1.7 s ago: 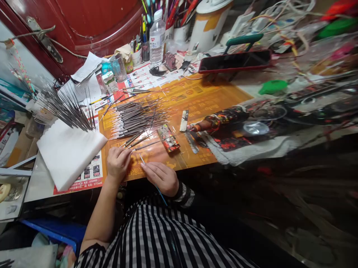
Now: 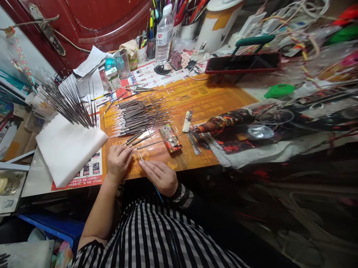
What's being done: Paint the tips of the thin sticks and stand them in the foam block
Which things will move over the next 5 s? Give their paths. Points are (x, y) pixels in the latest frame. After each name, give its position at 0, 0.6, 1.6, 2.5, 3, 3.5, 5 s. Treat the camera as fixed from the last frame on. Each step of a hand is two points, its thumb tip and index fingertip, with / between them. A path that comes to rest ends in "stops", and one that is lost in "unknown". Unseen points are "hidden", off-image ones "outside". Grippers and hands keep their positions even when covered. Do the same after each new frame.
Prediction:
thin blue-handled paintbrush: (150, 178) (157, 186) (159, 184) (196, 154) (189, 150) (193, 150) (187, 165)
thin dark stick with white tip: (145, 147) (122, 141) hidden hidden hidden hidden hidden
left hand: (131, 152)/(134, 150) (114, 148)/(116, 146) (92, 134)/(92, 136) (126, 148)/(128, 146) (126, 148)/(128, 145) (127, 149)/(131, 144) (128, 149)/(132, 145)
right hand: (146, 171)/(139, 164) (149, 179)/(143, 174) (150, 176)/(145, 169) (189, 152)/(191, 138) (185, 145)/(186, 129) (189, 145)/(191, 128) (179, 160)/(179, 150)

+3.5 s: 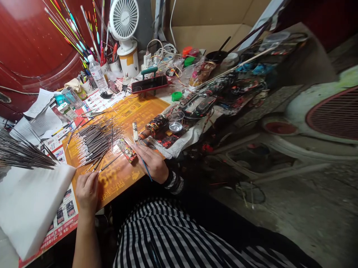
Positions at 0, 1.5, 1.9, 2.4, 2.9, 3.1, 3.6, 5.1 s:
thin blue-handled paintbrush: (143, 162) (144, 175) stops
right hand: (140, 157)/(133, 146) (139, 173)/(132, 166) (137, 172)/(130, 165) stops

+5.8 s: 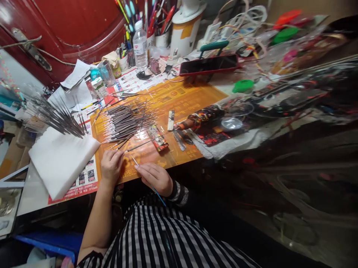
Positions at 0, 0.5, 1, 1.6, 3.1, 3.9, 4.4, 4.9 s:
thin blue-handled paintbrush: (149, 182) (143, 180) (143, 180) (142, 180) (148, 187) (164, 179) (187, 159) (176, 147)
thin dark stick with white tip: (135, 147) (135, 150) (135, 150) (136, 150) (83, 132) hidden hidden hidden
thin dark stick with white tip: hidden hidden hidden hidden hidden (122, 141) (130, 143) (133, 145)
left hand: (122, 156)/(124, 152) (122, 157)/(125, 155) (123, 157)/(125, 154) (123, 157)/(125, 154) (82, 146)/(83, 147) (112, 148)/(113, 148) (118, 151)/(119, 148) (123, 151)/(124, 148)
right hand: (143, 174)/(136, 167) (139, 174)/(130, 167) (138, 175)/(130, 168) (139, 174)/(130, 167) (142, 178)/(134, 175) (154, 171)/(149, 164) (178, 153)/(178, 142) (171, 144)/(171, 129)

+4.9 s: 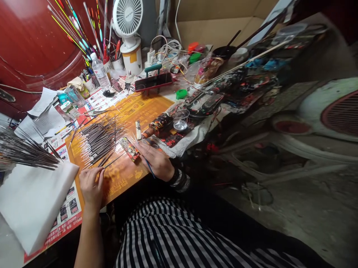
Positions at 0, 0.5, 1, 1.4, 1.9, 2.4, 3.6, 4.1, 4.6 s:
thin blue-handled paintbrush: (145, 159) (144, 158) (155, 163) (158, 162) (157, 162) (147, 175) (144, 176) (143, 176) (135, 194)
right hand: (142, 156)/(136, 144) (143, 154)/(135, 142) (149, 158)/(142, 148) (152, 159)/(146, 151) (152, 159)/(144, 151) (143, 172)/(137, 165) (138, 172)/(132, 165) (138, 172)/(131, 165) (128, 186)/(119, 181)

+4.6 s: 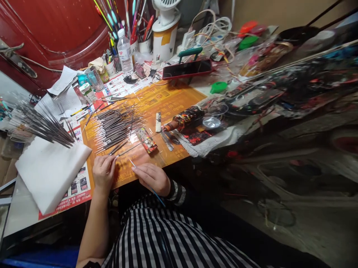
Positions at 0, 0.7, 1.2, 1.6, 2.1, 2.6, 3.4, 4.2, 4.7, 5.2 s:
thin blue-handled paintbrush: (147, 182) (137, 185) (137, 185) (137, 184) (136, 184) (138, 184) (141, 190) (142, 192) (141, 186) (166, 175)
thin dark stick with white tip: (127, 151) (127, 154) (127, 154) (127, 154) (127, 154) (127, 154) (74, 141) (67, 134) hidden hidden
left hand: (115, 160)/(116, 157) (116, 161)/(118, 159) (116, 161)/(118, 159) (116, 161)/(118, 160) (116, 161)/(117, 160) (116, 161)/(117, 160) (72, 157)/(74, 157) (66, 153)/(68, 151) (102, 161)/(103, 161) (103, 158)/(103, 157)
right hand: (140, 174)/(132, 167) (133, 178)/(124, 172) (133, 178)/(123, 173) (133, 178)/(123, 172) (133, 178)/(123, 172) (134, 178)/(124, 172) (135, 183)/(127, 180) (135, 184)/(126, 181) (135, 181)/(126, 177) (156, 166)/(151, 159)

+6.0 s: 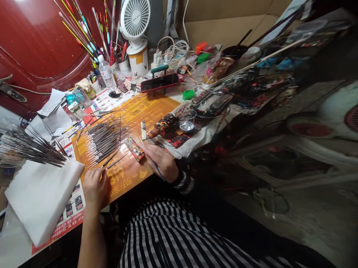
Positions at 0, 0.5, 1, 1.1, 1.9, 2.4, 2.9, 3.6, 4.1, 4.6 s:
thin blue-handled paintbrush: (153, 162) (152, 159) (168, 163) (165, 162) (164, 162) (150, 175) stops
right hand: (148, 157)/(141, 146) (148, 154)/(141, 143) (160, 158)/(155, 150) (159, 159)/(153, 150) (157, 158)/(151, 149) (145, 173)/(139, 165) (143, 171)/(137, 163) stops

